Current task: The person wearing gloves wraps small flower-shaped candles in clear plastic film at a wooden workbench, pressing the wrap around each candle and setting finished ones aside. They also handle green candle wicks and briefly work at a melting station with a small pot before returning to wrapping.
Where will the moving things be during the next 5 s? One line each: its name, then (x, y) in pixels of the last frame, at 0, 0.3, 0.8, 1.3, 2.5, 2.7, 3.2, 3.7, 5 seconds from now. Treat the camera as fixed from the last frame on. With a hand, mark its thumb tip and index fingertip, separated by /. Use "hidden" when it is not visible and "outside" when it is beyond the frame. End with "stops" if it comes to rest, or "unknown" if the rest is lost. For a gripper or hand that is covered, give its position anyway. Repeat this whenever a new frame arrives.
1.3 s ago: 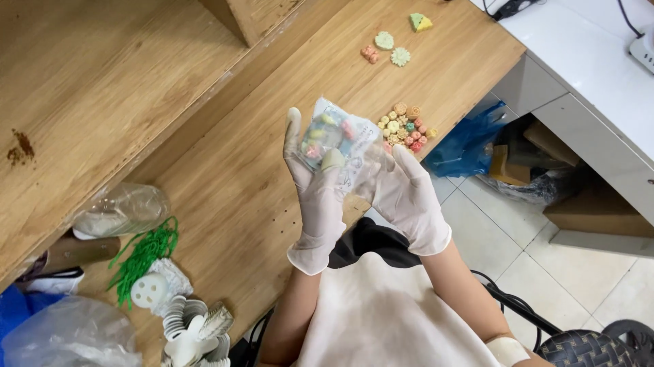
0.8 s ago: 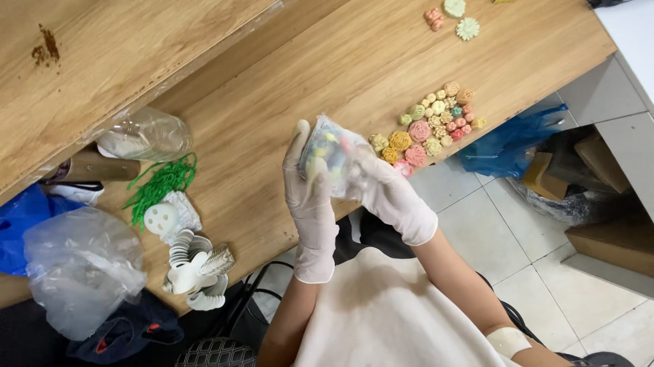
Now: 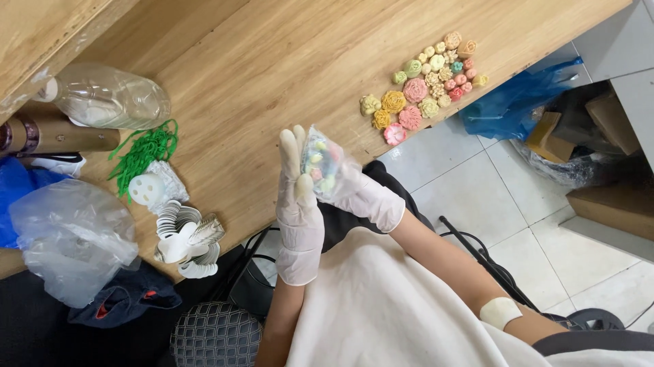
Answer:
pastel ring-shaped flower candle: (322, 166) (332, 164) (356, 164) (354, 154) (383, 141) (380, 141) (372, 134) stops
small clear pouch with printed label: (329, 165) (337, 165) (357, 164) (355, 155) (281, 144) (282, 143) (292, 147) (346, 156) (276, 136)
left hand: (308, 176)/(290, 137) (317, 172)/(300, 139) (345, 168)/(336, 136) (350, 163)/(342, 133) (243, 143)/(241, 121) (245, 143)/(241, 121) (254, 147)/(255, 125) (314, 139)/(317, 130) (271, 150)/(265, 149)
right hand: (334, 154)/(309, 142) (349, 150)/(323, 147) (372, 163)/(349, 148) (364, 157)/(345, 158) (388, 147)/(390, 141) (389, 149)/(396, 146) (393, 150)/(395, 147) (346, 131)/(347, 135) (292, 131)/(292, 122)

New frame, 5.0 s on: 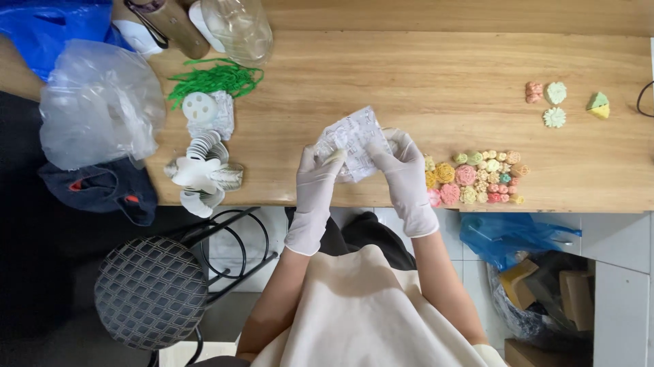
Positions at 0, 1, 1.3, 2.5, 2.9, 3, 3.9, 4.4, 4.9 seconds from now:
small clear pouch with printed label: (354, 144) (244, 155) (253, 144) (268, 125) (254, 122) (252, 108) (222, 116) (235, 109) (228, 115)
white round disc with holes: (198, 107) (198, 107) (198, 107) (198, 107) (198, 107) (198, 107) (182, 100) (201, 111) (218, 120)
left hand: (341, 152)/(335, 149) (213, 146)/(222, 145) (220, 127)/(222, 127) (255, 125)/(251, 120) (208, 110)/(213, 113) (199, 107)/(193, 105) (181, 105)/(173, 93) (212, 124)/(180, 93) (229, 135)/(197, 105)
right hand: (372, 147)/(376, 140) (256, 155)/(259, 136) (254, 140)/(264, 119) (280, 115)/(279, 99) (264, 108)/(263, 102) (257, 98)/(253, 92) (224, 104)/(225, 101) (229, 112)/(231, 109) (222, 108)/(223, 110)

